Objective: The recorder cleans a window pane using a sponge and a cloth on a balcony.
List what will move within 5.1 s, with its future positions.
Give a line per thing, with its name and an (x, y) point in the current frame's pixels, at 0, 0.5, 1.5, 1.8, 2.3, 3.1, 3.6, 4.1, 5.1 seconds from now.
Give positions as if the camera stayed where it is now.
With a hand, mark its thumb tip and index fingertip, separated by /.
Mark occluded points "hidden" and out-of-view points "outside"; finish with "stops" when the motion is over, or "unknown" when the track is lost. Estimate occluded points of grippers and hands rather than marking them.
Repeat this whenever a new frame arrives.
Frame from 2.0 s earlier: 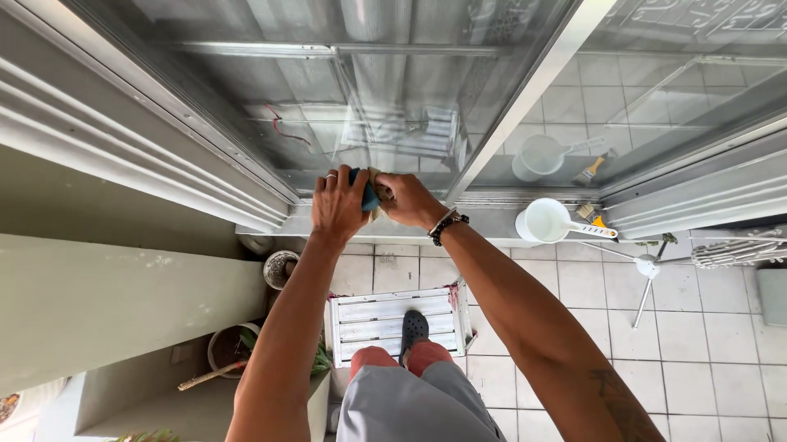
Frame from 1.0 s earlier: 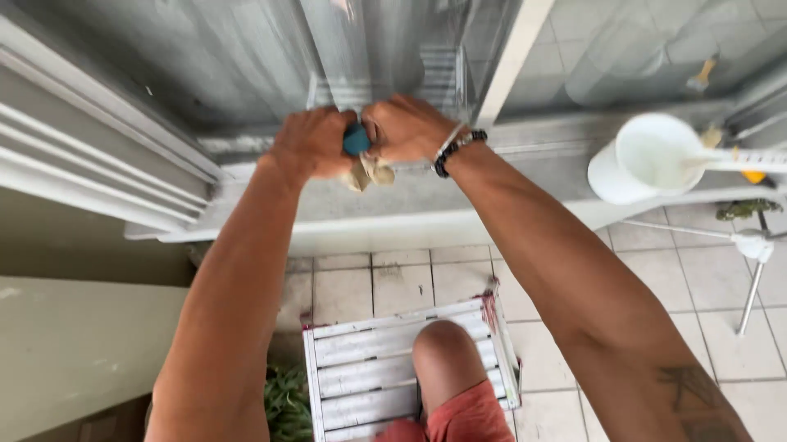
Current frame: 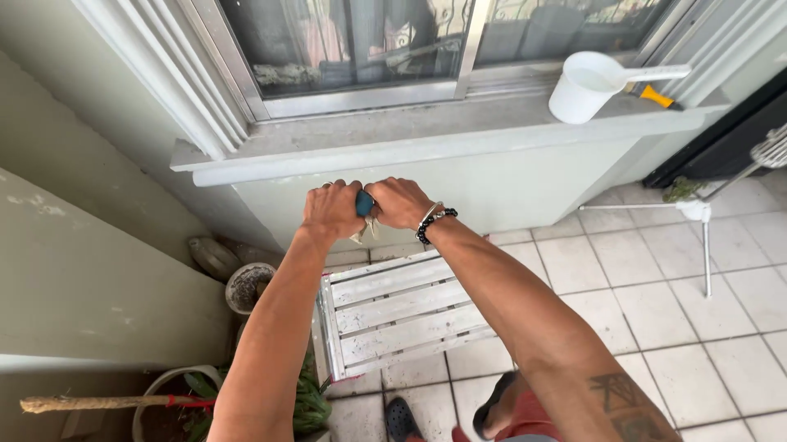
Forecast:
teal sponge: (364, 203) (364, 154) (354, 187) (352, 190) (361, 190) (395, 265) (416, 300) (420, 302) (428, 299)
beige cloth: (366, 228) (373, 176) (363, 207) (360, 210) (369, 211) (403, 279) (425, 315) (428, 313) (435, 309)
aluminium step stool: (416, 309) (416, 309) (416, 309) (416, 309) (416, 309) (416, 309) (416, 309) (433, 303) (450, 300)
left hand: (357, 218)/(356, 199) (359, 171)/(357, 151) (350, 198)/(344, 181) (350, 203)/(345, 185) (354, 205)/(351, 189) (397, 274)/(387, 260) (424, 309)/(410, 298) (419, 310)/(411, 298) (423, 307)/(418, 297)
right hand: (381, 211)/(379, 206) (374, 164)/(371, 154) (365, 189)/(358, 182) (363, 193)/(359, 186) (370, 198)/(365, 189) (404, 267)/(402, 256) (430, 305)/(425, 297) (427, 310)/(417, 293) (442, 326)/(430, 302)

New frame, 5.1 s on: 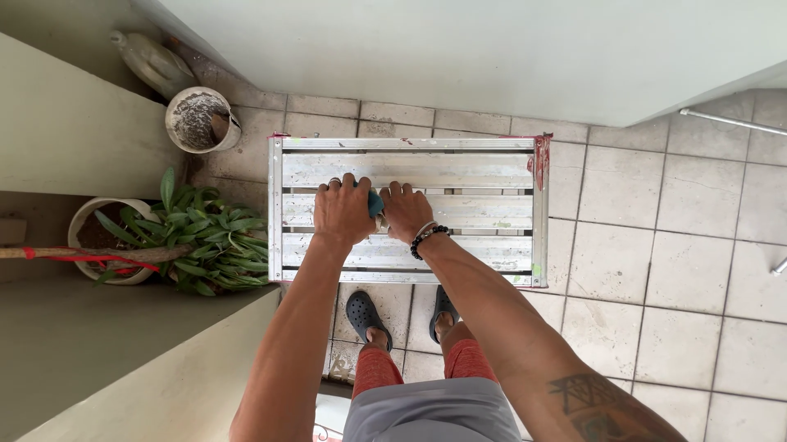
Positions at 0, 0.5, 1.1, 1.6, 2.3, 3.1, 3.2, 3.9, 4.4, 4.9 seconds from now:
teal sponge: (374, 203) (419, 201) (478, 214) (493, 210) (387, 153) outside outside hidden hidden hidden
beige cloth: (380, 221) (424, 220) (487, 224) (501, 223) (396, 178) outside outside hidden hidden hidden
aluminium step stool: (408, 211) (456, 210) (518, 209) (561, 209) (599, 179) stops
left hand: (363, 214)/(360, 196) (404, 214)/(408, 194) (466, 229)/(473, 197) (481, 225)/(489, 194) (386, 179)/(371, 137) outside outside unknown
right hand: (393, 232)/(387, 196) (442, 227)/(437, 195) (507, 229)/(503, 191) (558, 219)/(556, 191) (384, 189)/(380, 139) outside outside unknown

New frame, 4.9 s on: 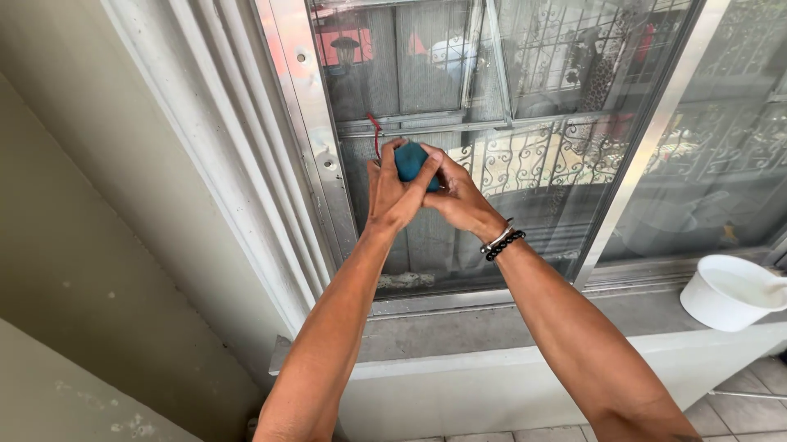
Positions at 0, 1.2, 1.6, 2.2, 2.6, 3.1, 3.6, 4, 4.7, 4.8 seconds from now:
teal sponge: (414, 163) (359, 53) (344, 20) (440, 18) (438, 32) (356, 62) (402, 132) (490, 249) (650, 306) (679, 303)
beige cloth: hidden (354, 100) (331, 90) (362, 97) (381, 109) (347, 112) (387, 163) (472, 264) (626, 315) (656, 310)
left hand: (439, 160)/(401, 141) (321, 42)/(338, 63) (341, 80)/(325, 81) (374, 95)/(355, 87) (389, 110)/(374, 100) (360, 122)/(343, 99) (396, 169)/(382, 148) (483, 269)/(471, 255) (636, 326)/(627, 303) (666, 324)/(656, 302)
right hand: (415, 199)/(416, 146) (359, 57)/(348, 24) (344, 48)/outside (436, 37)/outside (428, 49)/(443, 4) (354, 82)/(356, 30) (397, 147)/(399, 105) (485, 258)/(492, 228) (642, 315)/(659, 282) (675, 318)/(684, 284)

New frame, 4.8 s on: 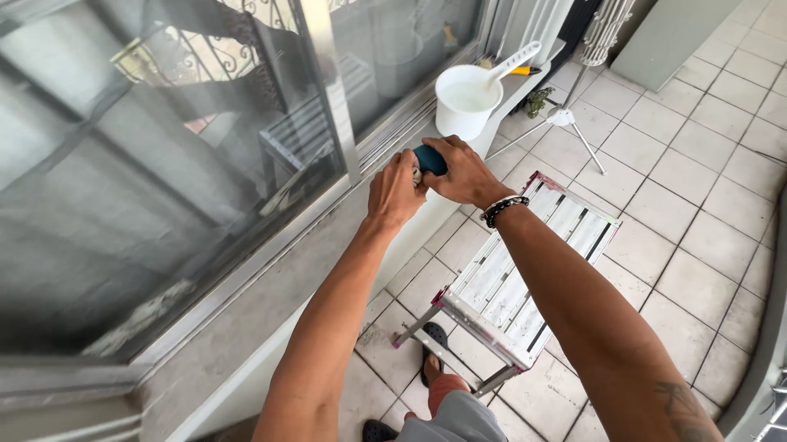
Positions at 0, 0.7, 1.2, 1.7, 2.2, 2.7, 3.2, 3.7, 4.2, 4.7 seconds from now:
teal sponge: (429, 160) (445, 114) hidden hidden hidden (438, 103) (437, 98) (412, 137) (362, 208) (267, 285)
beige cloth: (416, 176) hidden hidden hidden hidden hidden hidden (402, 147) (350, 217) (250, 295)
left hand: (427, 184)/(413, 168) (445, 132)/(440, 127) (437, 126)/(435, 117) (438, 124)/(434, 121) (438, 114)/(432, 109) (435, 113)/(429, 109) (433, 111)/(424, 105) (407, 154)/(397, 144) (357, 223)/(347, 217) (259, 301)/(249, 298)
right hand: (431, 178)/(427, 137) (444, 118)/(442, 108) (441, 134)/(444, 128) (446, 127)/(450, 126) (437, 123)/(438, 114) (437, 102)/(445, 102) (432, 100)/(442, 96) (409, 142)/(413, 135) (360, 215)/(362, 205) (259, 293)/(268, 274)

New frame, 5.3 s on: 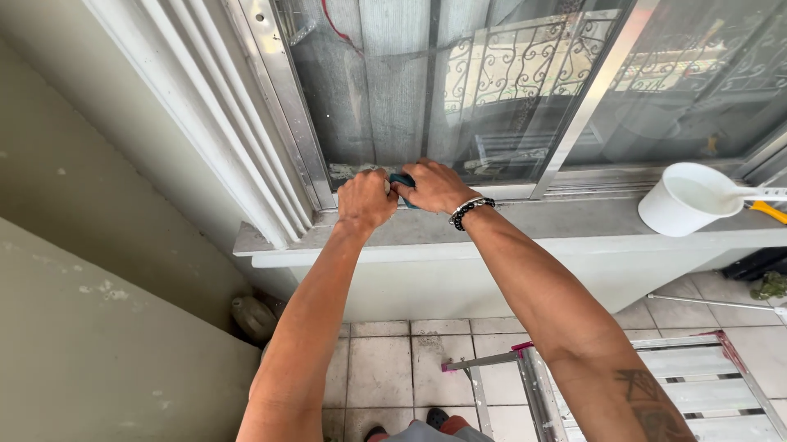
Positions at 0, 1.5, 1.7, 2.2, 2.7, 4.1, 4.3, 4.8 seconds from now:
teal sponge: (402, 183) outside outside outside outside outside outside outside
beige cloth: (386, 187) outside outside outside outside hidden hidden hidden
left hand: (392, 192)/(385, 187) outside outside outside outside outside outside outside
right hand: (397, 188)/(404, 175) outside outside outside outside outside outside outside

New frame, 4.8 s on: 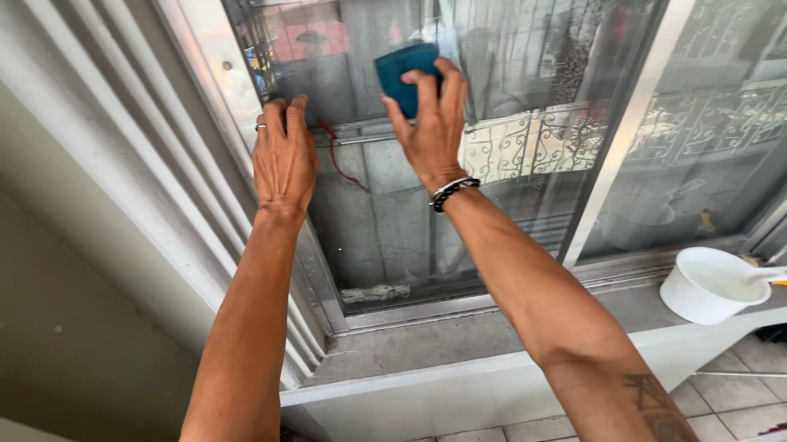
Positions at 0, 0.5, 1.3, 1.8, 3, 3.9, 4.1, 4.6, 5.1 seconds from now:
teal sponge: (407, 79) (300, 91) (602, 75) (404, 109) (602, 108) (302, 145) (358, 144) (584, 119) (451, 148)
beige cloth: hidden hidden hidden hidden hidden (277, 164) (306, 177) hidden hidden
left hand: (300, 128)/(299, 97) (288, 127)/(268, 94) (306, 161)/(310, 115) (303, 166)/(306, 130) (303, 176)/(305, 151) (306, 174)/(293, 170) (307, 184)/(303, 161) (310, 193)/(311, 165) (316, 194)/(315, 162)
right hand: (389, 96)/(411, 73) (298, 126)/(304, 96) (575, 94)/(604, 79) (379, 133)/(402, 105) (576, 122)/(625, 84) (305, 174)/(305, 126) (357, 169)/(363, 123) (556, 135)/(598, 100) (430, 167)/(463, 129)

